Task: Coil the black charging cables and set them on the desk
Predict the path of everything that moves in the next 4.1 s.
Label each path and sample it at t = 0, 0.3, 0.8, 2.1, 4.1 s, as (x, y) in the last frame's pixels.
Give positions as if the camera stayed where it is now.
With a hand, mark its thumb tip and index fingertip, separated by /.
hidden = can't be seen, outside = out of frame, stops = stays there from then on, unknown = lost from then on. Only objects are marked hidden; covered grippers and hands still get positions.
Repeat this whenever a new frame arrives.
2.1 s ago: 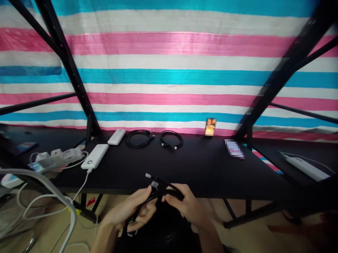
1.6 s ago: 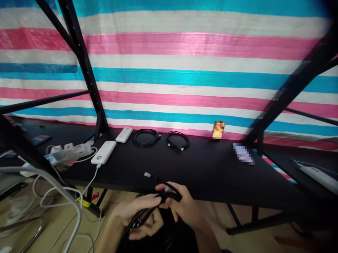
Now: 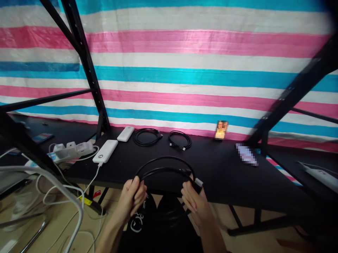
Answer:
black charging cable: (165, 186) (166, 178) (161, 180) (177, 137) (184, 133)
left hand: (139, 175)/(135, 196) (145, 176)/(144, 196) (134, 171)/(134, 186) (169, 132)/(167, 140) (156, 134)/(154, 134)
right hand: (185, 181)/(187, 184) (188, 173)/(189, 188) (178, 183)/(180, 182) (186, 141)/(186, 142) (198, 140)/(196, 140)

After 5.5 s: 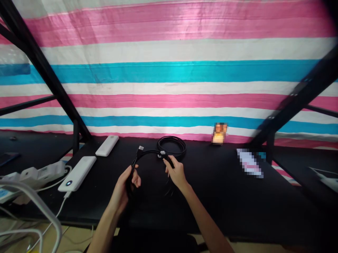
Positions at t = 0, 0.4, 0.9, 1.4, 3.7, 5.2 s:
black charging cable: (151, 173) (152, 174) (152, 177) (149, 172) (143, 171) (152, 178)
left hand: (133, 166)/(139, 167) (138, 169)/(139, 174) (129, 167)/(132, 166) (102, 168)/(104, 173) (111, 155)/(105, 150) (73, 178)/(72, 172)
right hand: (165, 160)/(164, 159) (170, 160)/(167, 157) (183, 153)/(177, 153) (181, 153)/(172, 154) (217, 150)/(207, 151) (238, 159)/(240, 153)

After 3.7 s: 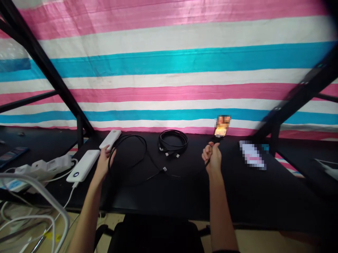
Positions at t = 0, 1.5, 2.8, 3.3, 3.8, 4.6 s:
black charging cable: (145, 163) (154, 169) (155, 168) (158, 167) (149, 177) (142, 183)
left hand: (114, 148)/(108, 143) (79, 169)/(78, 164) (112, 167)/(110, 160) (128, 170)/(128, 167) (150, 183)/(151, 177) (155, 180)/(157, 180)
right hand: (219, 142)/(209, 143) (241, 151)/(242, 144) (194, 150)/(194, 147) (188, 152)/(185, 150) (174, 183)/(167, 176) (157, 179)/(151, 181)

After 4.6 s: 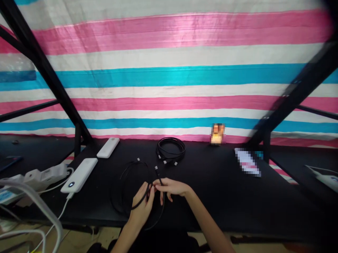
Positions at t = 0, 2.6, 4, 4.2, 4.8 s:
black charging cable: (140, 192) (179, 197) (170, 251) (175, 219) (177, 239)
left hand: (153, 189)/(155, 189) (121, 174)/(121, 178) (155, 218)/(162, 225) (155, 195)/(159, 197) (156, 230)/(155, 223)
right hand: (155, 188)/(150, 189) (274, 195)/(251, 185) (188, 219)/(191, 218) (196, 206)/(196, 202) (195, 211)/(188, 208)

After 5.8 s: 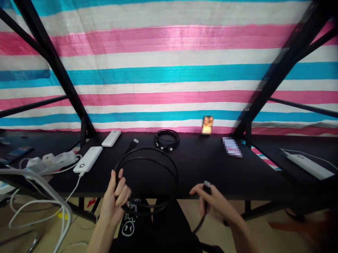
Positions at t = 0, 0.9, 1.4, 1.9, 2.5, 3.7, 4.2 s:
black charging cable: (149, 181) (159, 196) (130, 174) (155, 188) (170, 206) (164, 212) (174, 192)
left hand: (116, 171)/(123, 177) (141, 183)/(141, 184) (95, 171)/(101, 175) (129, 176)/(127, 180) (161, 194)/(157, 192) unknown
right hand: (195, 186)/(191, 194) (181, 173)/(172, 172) (191, 203)/(187, 198) (211, 186)/(196, 177) (175, 209)/(175, 193) (178, 201)/(170, 190) (192, 179)/(189, 187)

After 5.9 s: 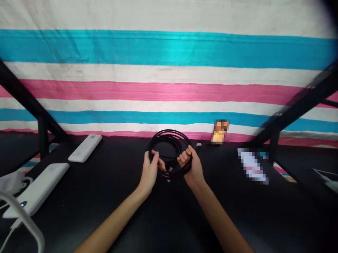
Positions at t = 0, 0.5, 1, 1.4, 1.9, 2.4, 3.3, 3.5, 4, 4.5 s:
black charging cable: (170, 154) (165, 149) (164, 148) (164, 148) (164, 148) (164, 148) (164, 148) (164, 148) (164, 148) (140, 149)
left hand: (159, 152)/(157, 155) (152, 151)/(147, 146) (148, 157)/(144, 150) (150, 158)/(146, 149) (147, 158)/(145, 150) (142, 167)/(144, 161) (141, 173)/(146, 171) (140, 176)/(146, 174) (140, 171)/(145, 168) (120, 170)/(120, 163)
right hand: (188, 143)/(190, 156) (178, 150)/(177, 149) (181, 146)/(180, 147) (182, 151)/(181, 151) (185, 154)/(183, 151) (187, 162)/(184, 156) (186, 166)/(182, 161) (186, 163)/(184, 157) (178, 152)/(178, 153) (147, 157)/(151, 152)

